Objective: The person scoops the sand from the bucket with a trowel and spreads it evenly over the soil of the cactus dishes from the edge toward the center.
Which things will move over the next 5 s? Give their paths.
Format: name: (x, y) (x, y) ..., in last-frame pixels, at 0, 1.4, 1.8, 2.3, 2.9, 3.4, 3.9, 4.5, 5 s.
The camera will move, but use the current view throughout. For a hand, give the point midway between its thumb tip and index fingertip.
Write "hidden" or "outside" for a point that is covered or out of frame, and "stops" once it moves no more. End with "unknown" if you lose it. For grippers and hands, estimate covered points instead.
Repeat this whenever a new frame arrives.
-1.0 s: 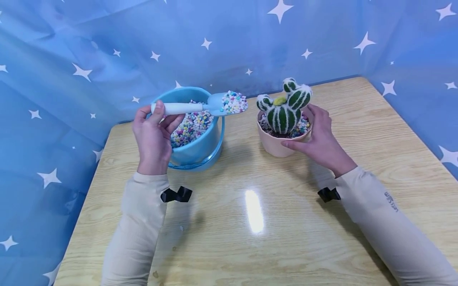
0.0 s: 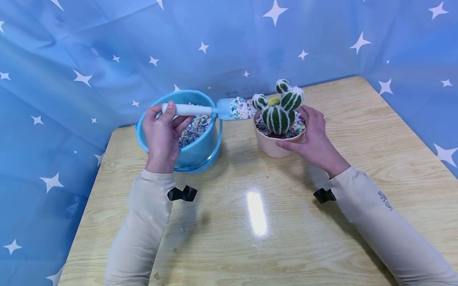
light blue trowel with white handle: (210, 111) (223, 106) (225, 105) (226, 103) (225, 105) (230, 103) (220, 106) (143, 103) (125, 119)
left hand: (175, 103) (198, 91) (202, 87) (205, 83) (206, 84) (214, 82) (194, 84) (104, 88) (91, 101)

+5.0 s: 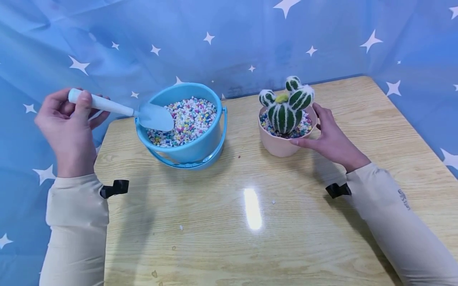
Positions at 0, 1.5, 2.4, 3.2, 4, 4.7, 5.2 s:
light blue trowel with white handle: (125, 111) (147, 120) (147, 121) (177, 107) (211, 104) (225, 109) (227, 110)
left hand: (89, 91) (119, 111) (114, 121) (138, 108) (174, 96) (194, 94) (197, 94)

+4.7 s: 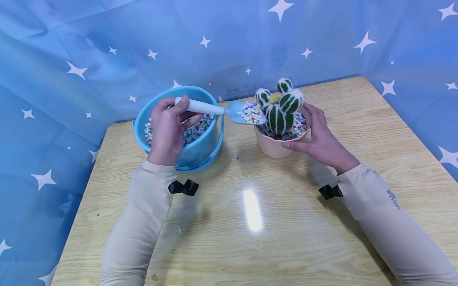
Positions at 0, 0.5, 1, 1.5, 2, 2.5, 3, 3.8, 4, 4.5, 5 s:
light blue trowel with white handle: (221, 111) (223, 113) (226, 112) (229, 113) (231, 113) (233, 113) (238, 115) (241, 115) (239, 115) (208, 107) (138, 108)
left hand: (190, 97) (193, 97) (197, 93) (200, 92) (203, 91) (207, 90) (214, 89) (220, 85) (217, 85) (173, 83) (100, 88)

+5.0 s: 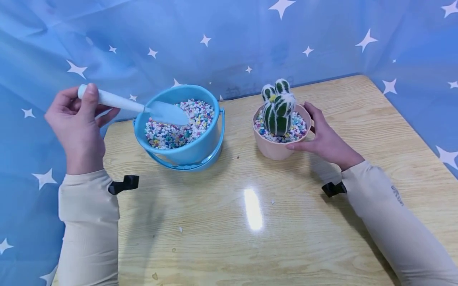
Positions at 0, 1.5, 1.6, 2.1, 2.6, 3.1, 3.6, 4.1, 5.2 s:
light blue trowel with white handle: (137, 107) (144, 126) (143, 126) (144, 125) (144, 124) (159, 113) (187, 104) (206, 104) (221, 109)
left hand: (99, 87) (115, 113) (114, 115) (114, 121) (113, 123) (124, 113) (148, 103) (169, 97) (189, 95)

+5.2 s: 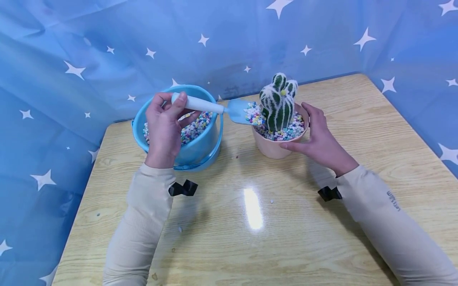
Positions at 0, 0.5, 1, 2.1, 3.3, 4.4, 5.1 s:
light blue trowel with white handle: (219, 109) (220, 107) (221, 107) (219, 102) (189, 96) (125, 116) (138, 124)
left hand: (187, 95) (190, 90) (193, 88) (198, 78) (150, 79) (97, 89) (107, 110)

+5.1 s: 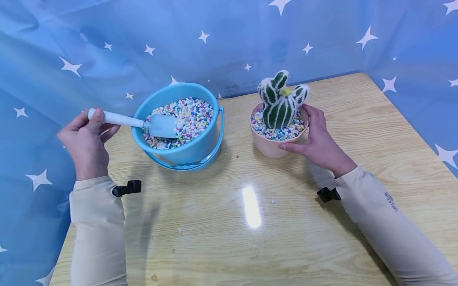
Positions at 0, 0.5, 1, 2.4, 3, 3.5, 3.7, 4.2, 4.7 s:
light blue trowel with white handle: (137, 123) (142, 124) (152, 113) (217, 107) (220, 105) (226, 104) (226, 103) (176, 95) (120, 104)
left hand: (104, 108) (109, 116) (117, 111) (183, 90) (189, 85) (200, 79) (200, 78) (134, 76) (77, 84)

